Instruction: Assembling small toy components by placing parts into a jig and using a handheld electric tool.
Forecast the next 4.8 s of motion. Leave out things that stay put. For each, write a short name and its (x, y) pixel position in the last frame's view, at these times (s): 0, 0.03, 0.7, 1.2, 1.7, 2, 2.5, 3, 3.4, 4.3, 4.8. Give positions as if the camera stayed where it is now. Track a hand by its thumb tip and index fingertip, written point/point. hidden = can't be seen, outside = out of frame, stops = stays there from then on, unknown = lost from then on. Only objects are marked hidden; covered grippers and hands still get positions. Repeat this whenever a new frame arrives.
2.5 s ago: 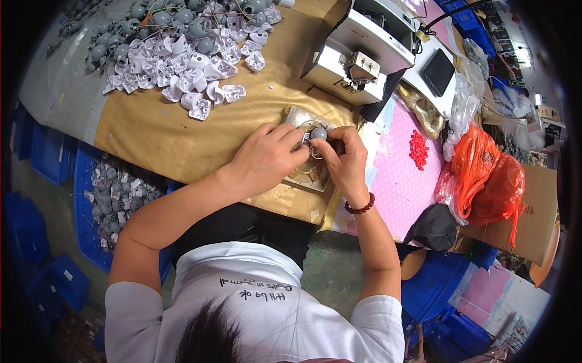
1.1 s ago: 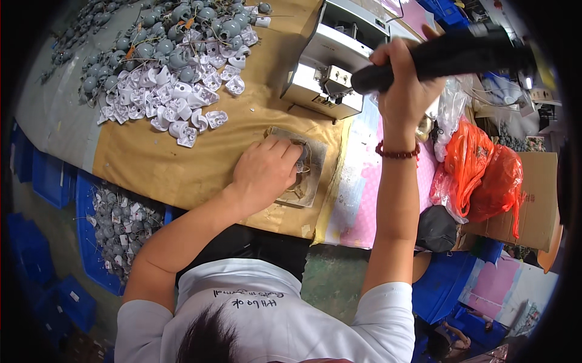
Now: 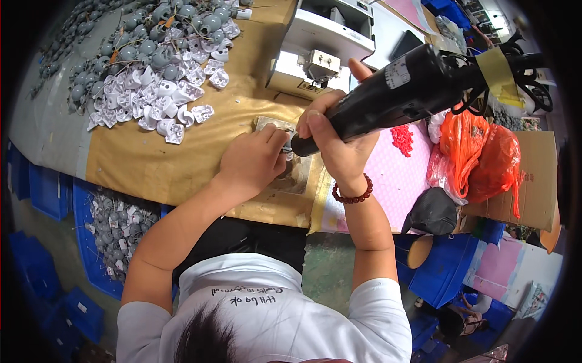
black electric screwdriver: (382, 98) (383, 99) (355, 119) (362, 90) (359, 74) stops
gray and white toy assembly: (287, 145) (289, 145) (282, 147) (277, 148) (290, 149) (291, 143) (224, 160) hidden hidden hidden hidden
white plastic shell: hidden hidden hidden hidden hidden hidden hidden hidden (230, 159) (238, 154) (287, 153)
white plastic shell: hidden hidden hidden hidden hidden hidden hidden hidden (229, 163) (238, 134) (238, 134)
left hand: (282, 157)/(285, 140) (282, 158)/(285, 141) (279, 159)/(280, 141) (273, 155)/(278, 132) (278, 162)/(284, 142) (281, 157)/(287, 138) (205, 176)/(216, 154) (177, 125)/(188, 110) (215, 151)/(217, 141) (246, 162)/(246, 147) (278, 169)/(282, 160)
right hand: (308, 114)/(353, 58) (307, 116)/(354, 59) (285, 142)/(320, 94) (303, 119)/(325, 91) (315, 134)/(316, 121) (304, 130)/(302, 130) (277, 135)/(273, 131) (298, 179)/(295, 168) (397, 150)/(397, 144) (380, 151)/(380, 146) (314, 162)/(321, 158)

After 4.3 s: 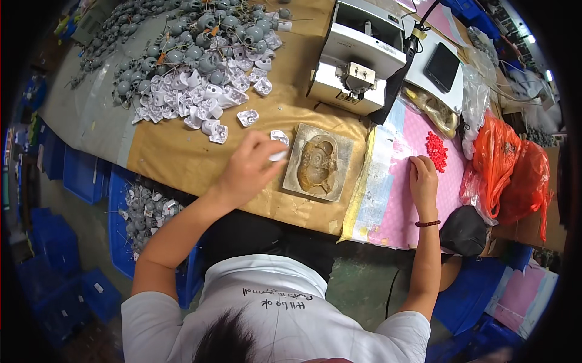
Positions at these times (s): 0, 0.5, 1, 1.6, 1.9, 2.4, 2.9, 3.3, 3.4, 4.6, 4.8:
white plastic shell: (277, 155) (322, 158) (316, 156) (317, 160) (317, 160) (317, 160) (319, 156) stops
gray ball parts on string: hidden hidden hidden hidden (254, 66) (290, 235) (293, 187) (299, 192) (298, 191) (371, 155) (345, 157)
left hand: (284, 166)/(285, 151) (314, 175)/(318, 166) (246, 48)/(255, 35) (231, 41)/(214, 40) (262, 24)/(266, 46) (317, 192)/(321, 211) (303, 194)/(308, 178) (307, 199)/(311, 186) (305, 197)/(310, 184) (306, 178)/(320, 158) (305, 178)/(320, 160)
right hand: (414, 165)/(414, 161) (348, 170)/(355, 166) (323, 170)/(323, 160) (349, 162)/(350, 151) (363, 165)/(364, 154) (328, 206)/(320, 181) (331, 169)/(324, 158) (332, 173)/(320, 156) (333, 175)/(319, 157) (369, 162)/(368, 143) (348, 161)/(346, 149)

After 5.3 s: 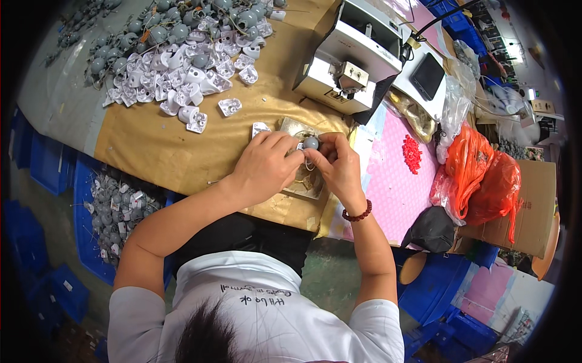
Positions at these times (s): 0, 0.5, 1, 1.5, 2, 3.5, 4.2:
black electric screwdriver: (382, 91) (382, 91) (419, 91) (447, 49) (415, 99) (402, 155) (413, 114)
white plastic shell: (301, 148) (309, 156) (308, 156) (308, 157) (306, 156) (306, 154) (300, 154)
left hand: (291, 167)/(298, 155) (299, 159)/(310, 144) (300, 159)/(309, 143) (300, 161)/(308, 143) (301, 160)/(305, 144) (299, 159)/(306, 145) (298, 159)/(304, 140)
right hand: (306, 154)/(321, 141) (380, 109)/(392, 100) (410, 94)/(429, 93) (396, 31)/(409, 35) (358, 102)/(390, 62) (320, 144)/(368, 109) (368, 113)/(385, 94)

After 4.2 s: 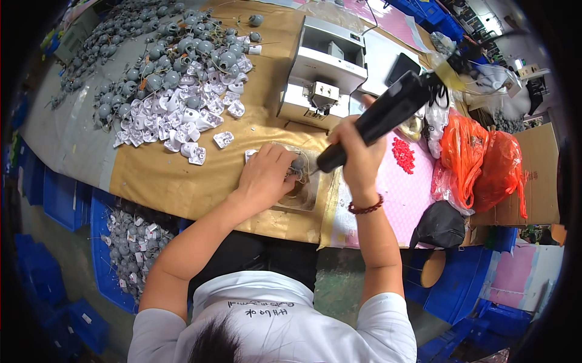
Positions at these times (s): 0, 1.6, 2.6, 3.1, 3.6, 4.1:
black electric screwdriver: (382, 116) (358, 108) stops
white plastic shell: (250, 155) (257, 162) (293, 170) stops
gray ball parts on string: hidden hidden hidden hidden (194, 10) (225, 241)
left hand: (291, 178)/(294, 160) (251, 172)/(257, 155) (280, 151)/(282, 130) (197, 52)/(201, 38) (205, 21)/outside (243, 259)/(235, 229)
right hand: (342, 125)/(356, 105) (398, 157)/(399, 153) (302, 178)/(302, 172) (301, 183)/(300, 176) stops

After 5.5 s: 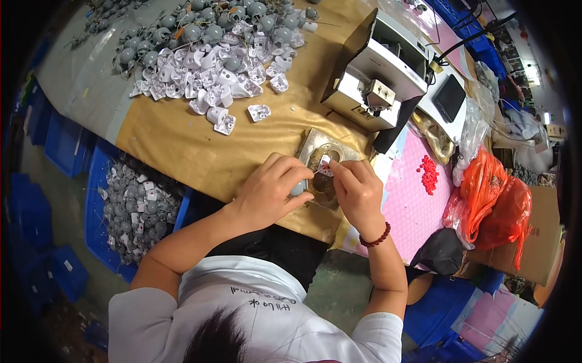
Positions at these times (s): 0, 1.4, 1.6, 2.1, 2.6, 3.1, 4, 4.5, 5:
black electric screwdriver: (402, 118) (402, 118) (402, 118) (402, 118) (402, 118) (402, 118) (402, 118) (437, 115) (447, 65)
gray ball parts on string: (297, 187) (354, 183) (354, 185) (373, 174) (342, 166) (335, 158) (334, 164) (333, 159) (336, 159)
left hand: (307, 198)/(307, 177) (310, 181)/(323, 166) (308, 180)/(323, 165) (304, 179)/(323, 167) (305, 180)/(321, 168) (307, 181)/(318, 171) (319, 170)/(331, 155) stops
right hand: (337, 175)/(332, 165) (358, 197)/(359, 176) (354, 194)/(357, 175) (362, 178)/(373, 163) (339, 171)/(343, 168) (330, 164)/(337, 159) (358, 153)/(370, 133) (420, 115)/(440, 117) (415, 52)/(430, 49)

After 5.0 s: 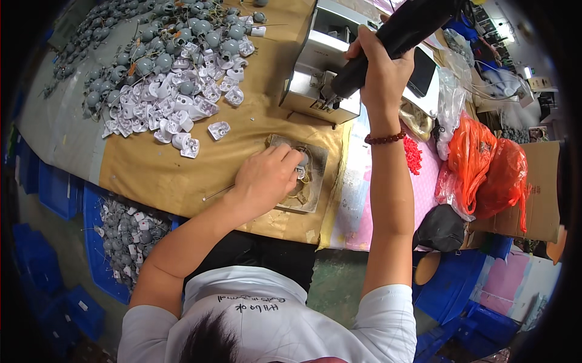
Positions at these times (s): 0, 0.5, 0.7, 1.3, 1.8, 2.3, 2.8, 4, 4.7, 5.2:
black electric screwdriver: (396, 36) (391, 120) (389, 124) (369, 168) (373, 172) (392, 106) stops
white plastic shell: (219, 130) (219, 130) (219, 130) (219, 130) (219, 130) (219, 130) (219, 130) (295, 181) (291, 169) (295, 173)
left hand: (293, 175)/(298, 160) (292, 176)/(296, 158) (293, 176)/(295, 158) (297, 174)/(298, 161) (294, 176)/(298, 160) (290, 176)/(295, 157) (284, 182)/(294, 168) (288, 185)/(295, 169) (170, 44)/(181, 27) (163, 47)/(165, 41)
right hand: (357, 31)/(374, 24) (329, 126)/(368, 81) (324, 133)/(363, 88) (314, 169)/(350, 127) (305, 169)/(329, 140) (374, 127)/(380, 114) (321, 134)/(315, 133) (346, 154)/(350, 150) (294, 177)/(295, 169) (301, 170)/(309, 153)

